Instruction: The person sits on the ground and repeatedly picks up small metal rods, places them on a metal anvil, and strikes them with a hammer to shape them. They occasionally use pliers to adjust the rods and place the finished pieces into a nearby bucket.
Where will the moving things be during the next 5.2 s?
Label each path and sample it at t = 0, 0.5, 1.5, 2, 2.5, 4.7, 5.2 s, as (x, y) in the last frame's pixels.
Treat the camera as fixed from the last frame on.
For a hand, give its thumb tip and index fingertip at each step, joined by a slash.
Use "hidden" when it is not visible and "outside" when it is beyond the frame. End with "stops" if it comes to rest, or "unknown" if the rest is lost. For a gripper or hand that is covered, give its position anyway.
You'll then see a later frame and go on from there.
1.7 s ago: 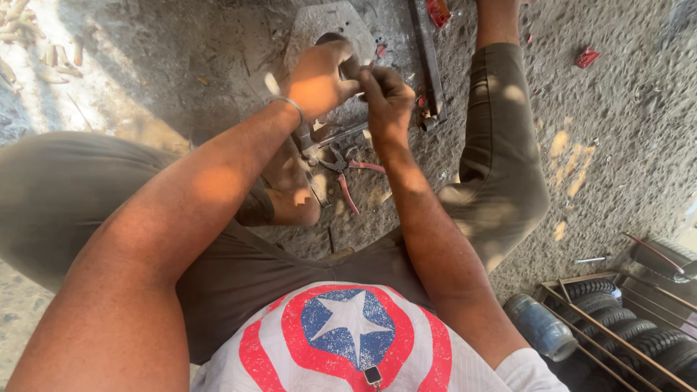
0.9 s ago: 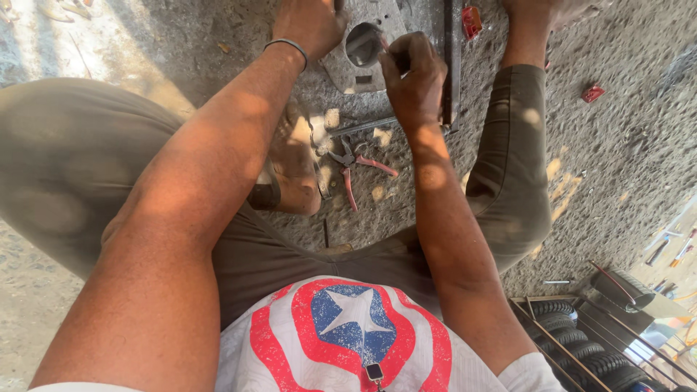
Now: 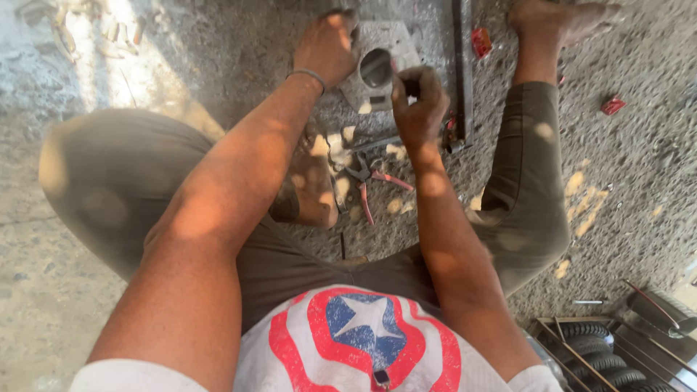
left hand: (362, 40)/(348, 32) (359, 53)/(353, 36) (387, 81)/(389, 71) (357, 39)/(356, 26) (358, 50)/(356, 43) (372, 131)/(373, 117) (375, 158)/(375, 153)
right hand: (392, 79)/(399, 80) (386, 89)/(389, 86) (394, 74)/(402, 70) (390, 68)/(391, 77) (381, 85)/(383, 86) unknown

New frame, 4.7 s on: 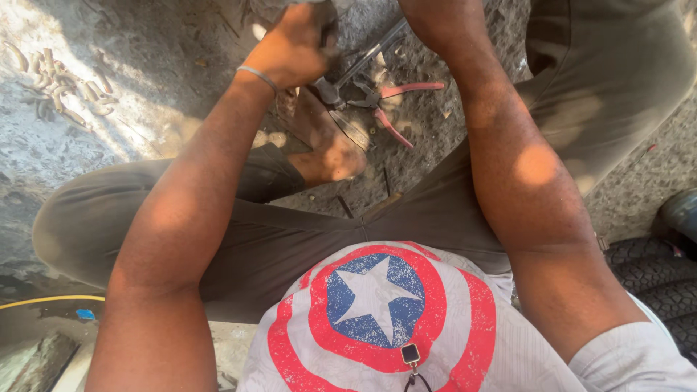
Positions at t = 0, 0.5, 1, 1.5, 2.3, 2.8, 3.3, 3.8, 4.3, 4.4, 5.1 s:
metal hammer: (357, 64) (357, 64) (357, 64) (357, 64) (385, 41) (354, 29) (351, 12) outside (323, 4) outside outside
small thin metal rod: hidden hidden hidden (375, 51) outside hidden hidden hidden hidden hidden outside
left hand: (340, 44)/(333, 25) (377, 68)/(375, 61) (384, 65)/(383, 63) (374, 62)/(369, 52) (268, 13)/(262, 0) outside outside outside outside outside outside

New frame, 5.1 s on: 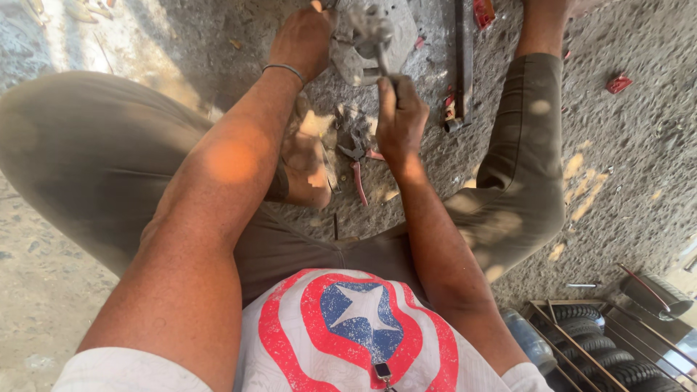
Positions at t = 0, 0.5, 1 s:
left hand: (318, 32)/(326, 19) (316, 38)/(328, 19) (331, 44)/(324, 35)

